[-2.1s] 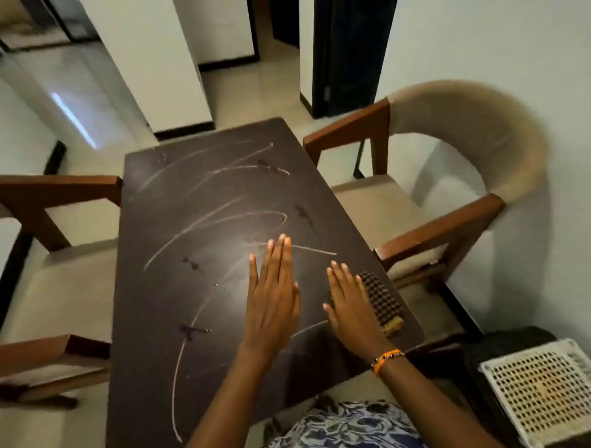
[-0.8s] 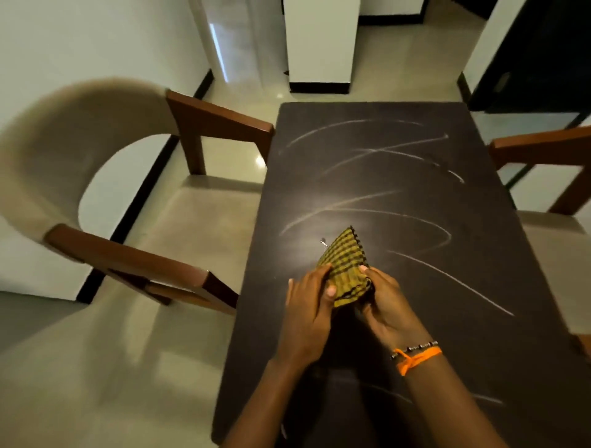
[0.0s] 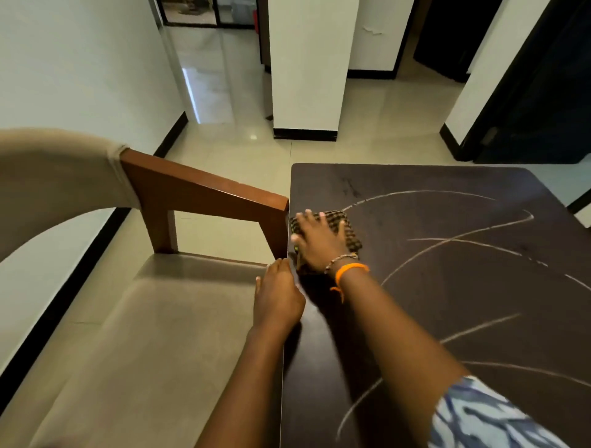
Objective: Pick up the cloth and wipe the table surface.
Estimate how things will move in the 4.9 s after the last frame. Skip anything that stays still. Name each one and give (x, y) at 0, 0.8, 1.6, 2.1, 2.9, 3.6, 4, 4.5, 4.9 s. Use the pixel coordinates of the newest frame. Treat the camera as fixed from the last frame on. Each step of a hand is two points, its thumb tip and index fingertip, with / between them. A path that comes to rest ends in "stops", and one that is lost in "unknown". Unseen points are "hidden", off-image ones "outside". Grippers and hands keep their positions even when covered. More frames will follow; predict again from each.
yellow and black checkered cloth: (326, 236) (334, 214) (313, 199) (417, 189) (385, 173) (411, 183) (320, 204) (354, 212) (397, 216)
left hand: (296, 279)/(294, 263) (304, 262)/(293, 234) (305, 260)/(289, 231) (334, 263)/(302, 218) (334, 260)/(301, 214) (335, 256)/(301, 213) (335, 268)/(291, 232) (330, 283)/(290, 240) (331, 283)/(289, 241)
right hand: (295, 233)/(298, 213) (307, 214)/(317, 190) (293, 210)/(295, 190) (394, 191)/(404, 177) (362, 172)/(371, 158) (391, 187)/(400, 173) (305, 218)/(299, 196) (326, 219)/(330, 195) (382, 225)/(377, 202)

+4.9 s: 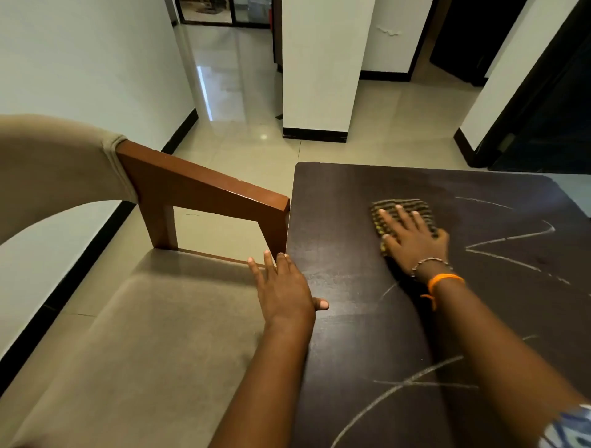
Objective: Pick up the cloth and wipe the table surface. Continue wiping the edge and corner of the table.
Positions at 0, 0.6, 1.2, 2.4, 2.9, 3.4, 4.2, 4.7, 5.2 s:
yellow and black checkered cloth: (404, 224) (346, 228) (355, 232) (520, 215) (421, 195) (557, 199) (566, 200) (462, 237) outside
left hand: (329, 294)/(286, 246) (329, 296)/(288, 247) (326, 280)/(304, 243) (465, 297)/(435, 262) (457, 277)/(443, 251) (454, 287)/(442, 260) (461, 296)/(444, 262) (476, 307)/(434, 255) (464, 337)/(426, 282)
right hand: (387, 233)/(384, 208) (334, 246)/(326, 219) (336, 245)/(331, 218) (507, 229)/(498, 204) (406, 209)/(398, 189) (528, 197)/(531, 183) (546, 201)/(545, 186) (452, 260)/(439, 230) (558, 276)/(560, 248)

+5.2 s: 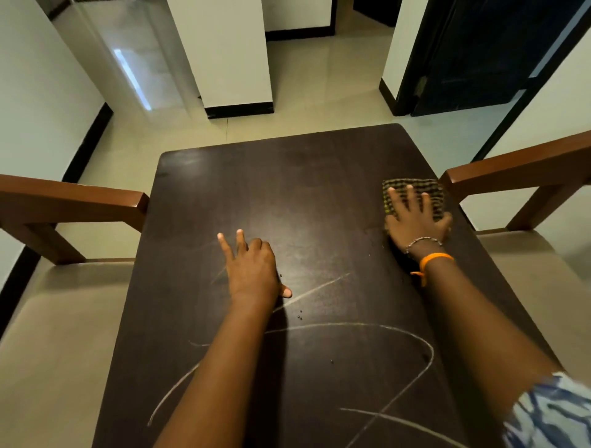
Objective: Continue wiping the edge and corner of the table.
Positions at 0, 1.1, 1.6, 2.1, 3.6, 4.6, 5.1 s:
yellow and black checkered cloth: (414, 204) (301, 230) (444, 230) (223, 249) (300, 258) (167, 310) (312, 303)
left hand: (293, 285)/(265, 245) (289, 280)/(269, 235) (294, 281)/(261, 235) (149, 325)/(122, 296) (117, 337)/(126, 312) (99, 382)/(115, 355) (96, 411)/(111, 371)
right hand: (387, 214)/(390, 188) (290, 256)/(279, 227) (416, 239)/(421, 211) (197, 276)/(196, 242) (274, 275)/(283, 243) (142, 345)/(144, 300) (293, 322)/(296, 282)

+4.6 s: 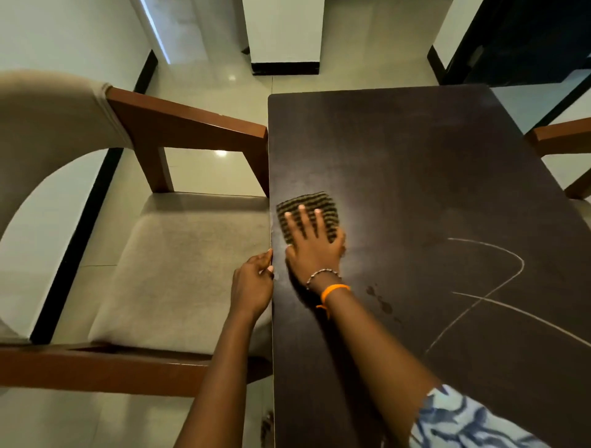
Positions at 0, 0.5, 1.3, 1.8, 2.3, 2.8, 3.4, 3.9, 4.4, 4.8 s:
yellow and black checkered cloth: (308, 220) (427, 224) (404, 226) (291, 238) (482, 246) (521, 237) (444, 215) (559, 212) (529, 201) (585, 232)
left hand: (269, 263)/(273, 248) (273, 280)/(273, 258) (292, 306)/(272, 269) (301, 328)/(275, 298) (349, 309)/(323, 259) (432, 302)/(407, 243) (437, 298)/(410, 241) (441, 287)/(439, 228) (439, 286)/(447, 219) (444, 287)/(446, 226)
right hand: (289, 244)/(289, 211) (409, 238)/(411, 208) (390, 245)/(388, 214) (282, 267)/(269, 238) (444, 251)/(463, 227) (501, 255)/(501, 224) (431, 241)/(420, 212) (526, 222)/(531, 194) (504, 220)/(511, 187) (554, 233)/(571, 207)

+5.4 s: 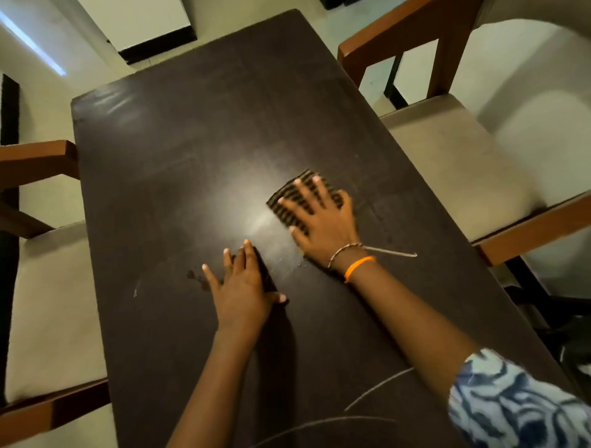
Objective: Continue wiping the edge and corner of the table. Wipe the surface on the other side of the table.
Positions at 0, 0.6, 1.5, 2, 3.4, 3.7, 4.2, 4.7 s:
yellow and black checkered cloth: (304, 202) (290, 239) (336, 237) (316, 225) (294, 146) (236, 162) (264, 175) (258, 192)
left hand: (281, 289)/(242, 235) (284, 296)/(246, 240) (284, 298)/(246, 241) (285, 295)/(243, 237) (284, 291)/(240, 236) (282, 290)/(238, 237) (255, 299)/(203, 256) (112, 365)/(95, 343)
right hand: (296, 228)/(283, 200) (280, 270)/(267, 238) (328, 267)/(316, 232) (300, 252)/(298, 214) (275, 166)/(273, 136) (231, 184)/(213, 160) (255, 197)/(246, 166) (253, 213)/(239, 185)

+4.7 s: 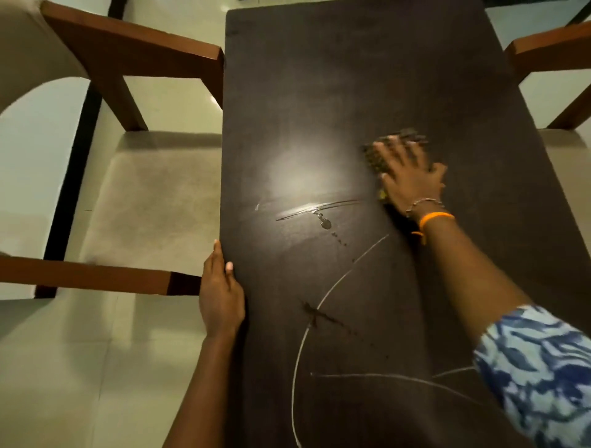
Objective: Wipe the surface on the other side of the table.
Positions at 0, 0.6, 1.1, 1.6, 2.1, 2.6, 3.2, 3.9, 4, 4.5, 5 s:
yellow and black checkered cloth: (398, 157) (224, 209) (387, 202) (339, 219) (242, 257) (415, 232) (393, 204) (398, 221) (423, 234) (275, 269) (292, 277)
left hand: (227, 262)/(215, 238) (215, 266)/(214, 247) (217, 273)/(234, 280) (213, 274)/(231, 277) (216, 278)/(236, 282) (215, 273)/(240, 280) (212, 272)/(237, 285) (211, 273)/(232, 288) (211, 273)/(229, 291) (214, 320)/(240, 328) (210, 327)/(227, 328)
right hand: (384, 175)/(381, 144) (213, 239)/(198, 211) (362, 214)/(375, 181) (329, 242)/(326, 206) (229, 291)/(222, 252) (388, 242)/(399, 208) (371, 218)/(378, 185) (383, 239)/(386, 204) (398, 244)/(412, 212) (270, 296)/(257, 259) (267, 299)/(274, 261)

